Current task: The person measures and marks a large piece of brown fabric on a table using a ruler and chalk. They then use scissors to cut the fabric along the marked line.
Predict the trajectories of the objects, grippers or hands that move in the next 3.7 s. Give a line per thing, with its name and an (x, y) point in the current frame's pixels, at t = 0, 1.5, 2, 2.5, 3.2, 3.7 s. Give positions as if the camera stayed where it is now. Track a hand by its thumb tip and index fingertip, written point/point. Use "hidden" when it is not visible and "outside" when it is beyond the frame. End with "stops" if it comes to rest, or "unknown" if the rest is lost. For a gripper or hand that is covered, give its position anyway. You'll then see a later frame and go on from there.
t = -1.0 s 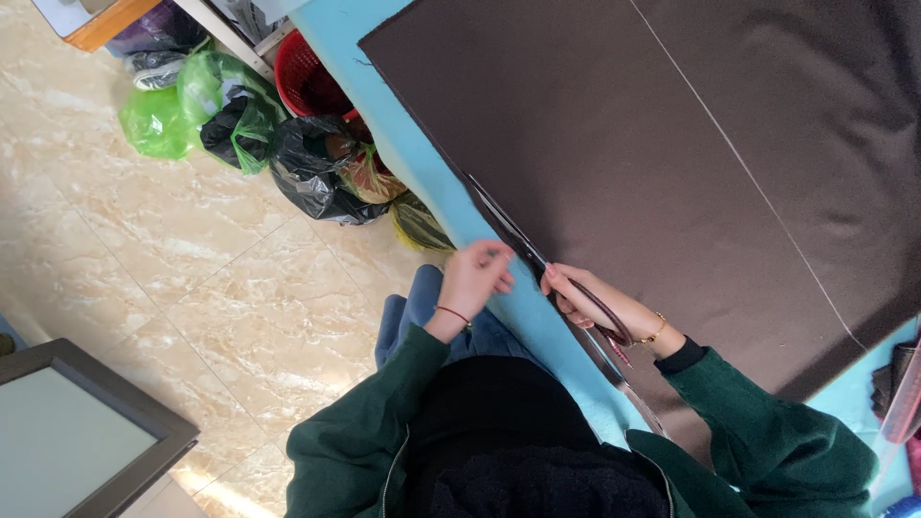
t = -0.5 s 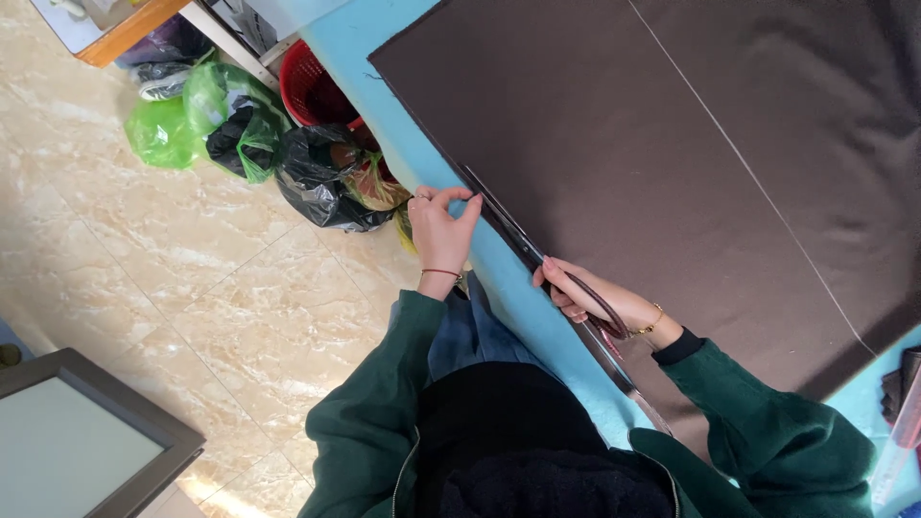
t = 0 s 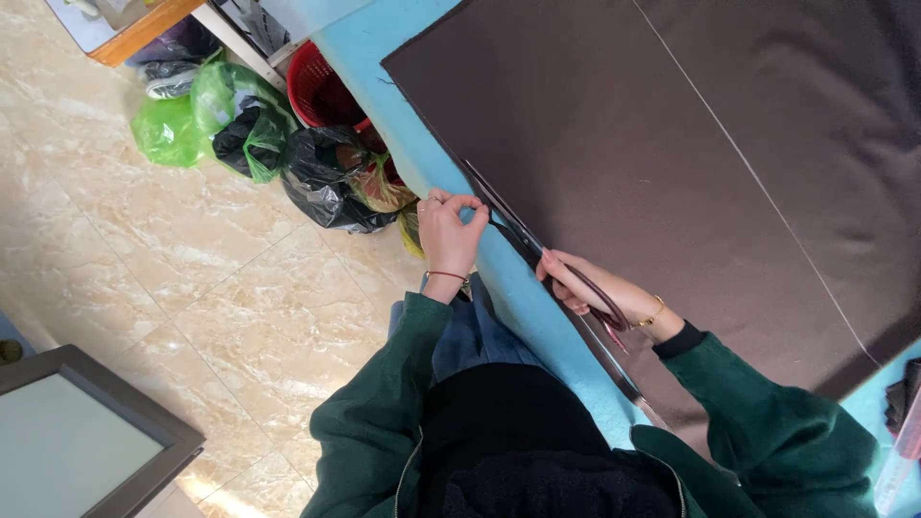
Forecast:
large tailor's scissors with brown handles: (541, 253) (491, 190) (484, 180) (475, 173) (457, 156) (449, 148)
thin strip of brown fabric: (578, 324) (542, 272) (533, 264) (525, 257) stops
right hand: (540, 246)/(544, 280) (486, 184)/(499, 225) (477, 176)/(492, 212) (468, 167)/(482, 203) (448, 152)/(464, 190) (442, 147)/(456, 186)

